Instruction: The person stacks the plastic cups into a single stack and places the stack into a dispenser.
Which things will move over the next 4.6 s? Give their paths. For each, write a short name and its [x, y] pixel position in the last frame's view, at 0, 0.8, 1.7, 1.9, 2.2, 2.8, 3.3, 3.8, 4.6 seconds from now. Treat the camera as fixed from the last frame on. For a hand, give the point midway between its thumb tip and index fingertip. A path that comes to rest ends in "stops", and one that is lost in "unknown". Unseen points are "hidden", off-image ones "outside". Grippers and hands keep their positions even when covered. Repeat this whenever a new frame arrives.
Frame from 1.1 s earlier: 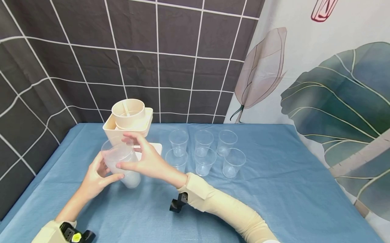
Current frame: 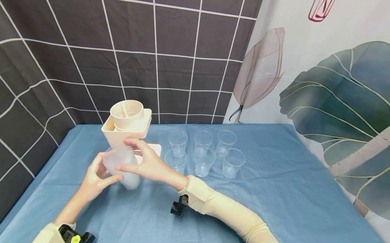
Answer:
right hand: [122, 154] [126, 153] [157, 145] [164, 143] [177, 140] [200, 138] [220, 135] [237, 137] [240, 149]

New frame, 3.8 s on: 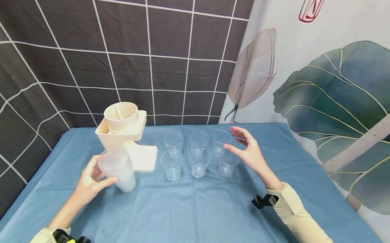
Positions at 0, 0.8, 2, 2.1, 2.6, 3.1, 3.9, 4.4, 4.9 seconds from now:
clear plastic cup: [229, 164] [229, 164] [228, 163] [228, 163] [227, 162] [226, 159] [230, 147] [221, 147] [210, 145]
right hand: [232, 136] [236, 148] [230, 159] [230, 159] [228, 158] [229, 156] [231, 145] [223, 144] [210, 143]

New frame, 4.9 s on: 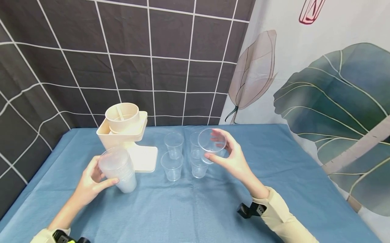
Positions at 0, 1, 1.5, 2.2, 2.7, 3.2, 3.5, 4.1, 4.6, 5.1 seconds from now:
clear plastic cup: [211, 145] [184, 149] [172, 151] [155, 150] [145, 150] [138, 148] [131, 147] [120, 149] [113, 152] [113, 152]
right hand: [210, 143] [184, 148] [172, 150] [155, 150] [145, 149] [138, 146] [131, 146] [120, 147] [113, 150] [115, 149]

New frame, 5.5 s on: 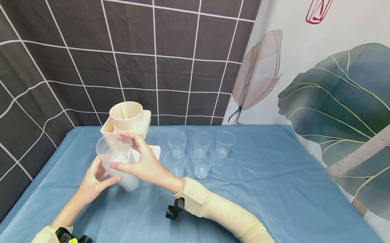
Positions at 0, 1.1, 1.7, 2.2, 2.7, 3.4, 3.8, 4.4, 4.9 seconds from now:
clear plastic cup: [116, 152] [117, 159] [118, 161] stops
right hand: [117, 150] [118, 155] [119, 154] [120, 153] [120, 154] [122, 157] [131, 155] [149, 148] [165, 139]

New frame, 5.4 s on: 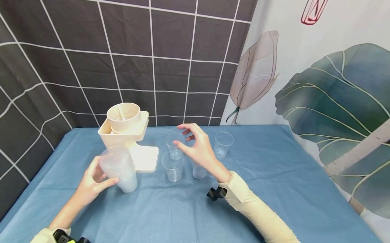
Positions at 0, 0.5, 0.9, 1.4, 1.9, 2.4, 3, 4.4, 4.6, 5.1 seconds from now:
right hand: [178, 135] [188, 133] [197, 133] [205, 134] [216, 136] [225, 137] [229, 136] [226, 142] stops

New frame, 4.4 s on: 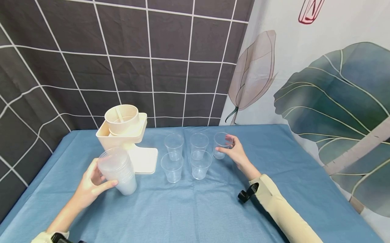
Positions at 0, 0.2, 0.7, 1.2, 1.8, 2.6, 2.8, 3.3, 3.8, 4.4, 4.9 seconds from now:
clear plastic cup: [222, 145] [222, 145] [222, 144] [223, 141] [222, 136] [217, 133] [215, 133] [210, 132] [203, 133] [192, 132] [179, 134]
right hand: [225, 142] [225, 142] [225, 140] [225, 135] [224, 133] [219, 130] [218, 129] [212, 128] [204, 130] [195, 130] [183, 133]

